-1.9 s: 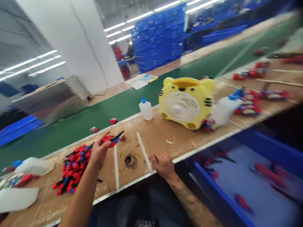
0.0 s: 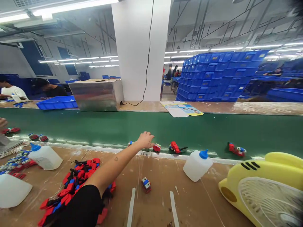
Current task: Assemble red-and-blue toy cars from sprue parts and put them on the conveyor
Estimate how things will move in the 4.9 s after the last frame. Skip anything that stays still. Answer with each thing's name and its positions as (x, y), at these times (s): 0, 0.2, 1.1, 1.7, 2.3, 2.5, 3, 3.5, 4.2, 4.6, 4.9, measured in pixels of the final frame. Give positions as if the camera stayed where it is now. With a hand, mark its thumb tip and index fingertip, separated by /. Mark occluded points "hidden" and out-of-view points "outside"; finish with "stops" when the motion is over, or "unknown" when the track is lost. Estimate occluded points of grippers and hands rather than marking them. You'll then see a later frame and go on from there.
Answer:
red-and-blue toy car body: (157, 148) (157, 148) (177, 182) outside outside outside outside outside outside (138, 180) (146, 174)
red-and-blue toy car body: (131, 144) (130, 152) (140, 170) stops
red-and-blue toy arm with black rod: hidden hidden hidden hidden outside outside outside outside (151, 221) (131, 171) (150, 136)
left hand: (154, 145)/(154, 140) (136, 150)/(136, 147) (112, 189)/(110, 184) (119, 181)/(123, 173) outside/(125, 226) outside outside outside outside/(151, 208) (143, 177)/(136, 163) (152, 145)/(149, 136)

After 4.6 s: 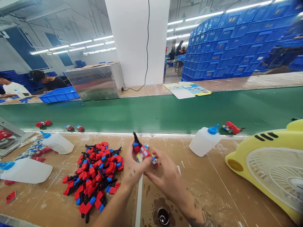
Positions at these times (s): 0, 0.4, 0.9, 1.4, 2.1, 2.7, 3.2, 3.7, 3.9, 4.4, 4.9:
red-and-blue toy car body: (144, 154) (157, 148) (176, 139) (196, 130) stops
red-and-blue toy car body: (155, 161) (156, 161) (179, 175) (173, 177) (177, 176) (184, 198) (209, 214) (202, 222) (198, 223) (184, 207) (146, 135)
red-and-blue toy arm with black rod: (137, 146) (155, 115) (160, 124) (193, 126) stops
red-and-blue toy arm with black rod: hidden hidden hidden hidden (122, 178) (137, 196) outside outside (182, 217) (176, 199) (137, 132)
left hand: (150, 154)/(141, 142) (157, 126)/(154, 118) (161, 126)/(157, 123) (131, 139)/(130, 136) (129, 165)/(122, 162) (127, 190)/(132, 184) outside outside (169, 223)/(172, 204) (175, 209)/(178, 196) (154, 138)/(144, 125)
right hand: (151, 168)/(153, 150) (154, 166)/(153, 161) (176, 179)/(175, 167) (178, 174)/(168, 165) (181, 177)/(173, 164) (182, 207)/(181, 184) outside/(204, 200) outside/(198, 208) outside/(194, 203) (181, 219)/(183, 196) (154, 155)/(154, 138)

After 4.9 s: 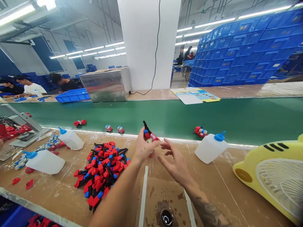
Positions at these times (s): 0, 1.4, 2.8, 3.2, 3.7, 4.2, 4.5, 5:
red-and-blue toy car body: (152, 137) (238, 132) stops
red-and-blue toy car body: hidden (190, 172) outside outside outside outside outside (196, 221)
red-and-blue toy arm with black rod: (147, 132) (227, 142) stops
red-and-blue toy arm with black rod: hidden (134, 167) (178, 225) (178, 217) (178, 204) (183, 219) (183, 224) (195, 198)
left hand: (160, 140)/(150, 128) (129, 169)/(133, 166) (170, 223)/(175, 216) (171, 217)/(177, 208) (168, 206)/(171, 195) (173, 225)/(187, 218) outside (180, 226)/(185, 199)
right hand: (159, 156)/(161, 140) (189, 173)/(182, 159) outside/(197, 216) outside/(195, 215) outside/(184, 209) (199, 218)/(180, 214) (193, 215)/(182, 222) (194, 225)/(180, 199)

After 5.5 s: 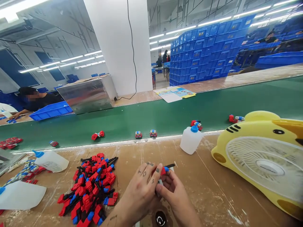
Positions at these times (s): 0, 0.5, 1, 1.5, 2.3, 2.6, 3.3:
red-and-blue toy car body: (160, 182) (149, 118) (185, 125) stops
red-and-blue toy car body: (153, 133) (156, 132) (178, 166) (178, 184) hidden hidden (192, 212)
red-and-blue toy arm with black rod: (165, 170) (151, 118) (185, 123) stops
red-and-blue toy arm with black rod: hidden hidden hidden (112, 162) (140, 164) (140, 174) (148, 195)
left hand: (158, 189)/(162, 165) (154, 124)/(151, 119) (165, 132)/(163, 125) (114, 164)/(112, 164) (142, 170)/(143, 166) (135, 182)/(139, 180) (151, 212)/(155, 190)
right hand: (156, 183)/(156, 170) (156, 133)/(155, 129) (182, 166)/(176, 161) (183, 181)/(175, 174) unknown

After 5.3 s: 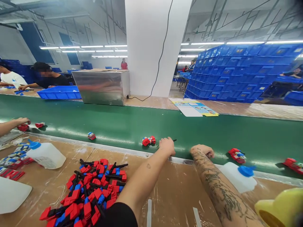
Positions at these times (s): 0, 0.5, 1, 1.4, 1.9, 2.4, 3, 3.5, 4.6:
red-and-blue toy car body: hidden (215, 210) hidden hidden hidden hidden outside (188, 158) (254, 189)
red-and-blue toy car body: (152, 141) (152, 141) (152, 141) (152, 141) (152, 141) (152, 141) (152, 141) (152, 141) outside
red-and-blue toy arm with black rod: (173, 141) outside stops
red-and-blue toy arm with black rod: hidden hidden (141, 222) outside outside hidden outside (182, 152) (241, 177)
left hand: (174, 148)/(170, 142) (149, 162)/(148, 157) (132, 184)/(130, 178) outside outside outside outside (169, 153)/(162, 144) (119, 194)/(122, 187)

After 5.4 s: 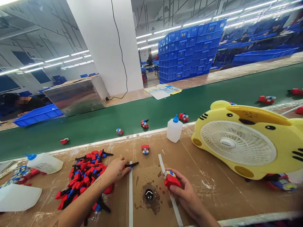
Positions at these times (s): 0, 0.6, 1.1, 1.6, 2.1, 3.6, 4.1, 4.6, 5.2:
red-and-blue toy car body: (172, 180) (172, 177) (169, 182) (157, 183) (137, 149) (133, 128) stops
red-and-blue toy car body: (120, 132) (120, 132) (120, 132) (120, 132) (120, 132) hidden (176, 187) (172, 186) (158, 173)
red-and-blue toy arm with black rod: (129, 166) (147, 199) (149, 199) (146, 181) (134, 144) (132, 126) stops
red-and-blue toy arm with black rod: hidden hidden hidden hidden hidden (112, 145) (145, 201) (150, 201) (147, 184)
left hand: (129, 171)/(130, 169) (145, 200)/(152, 202) (147, 201)/(153, 201) (146, 189)/(146, 174) unknown
right hand: (170, 186)/(167, 170) (172, 180)/(169, 170) (173, 182)/(169, 176) (162, 195)/(161, 176) (142, 157)/(141, 142) unknown

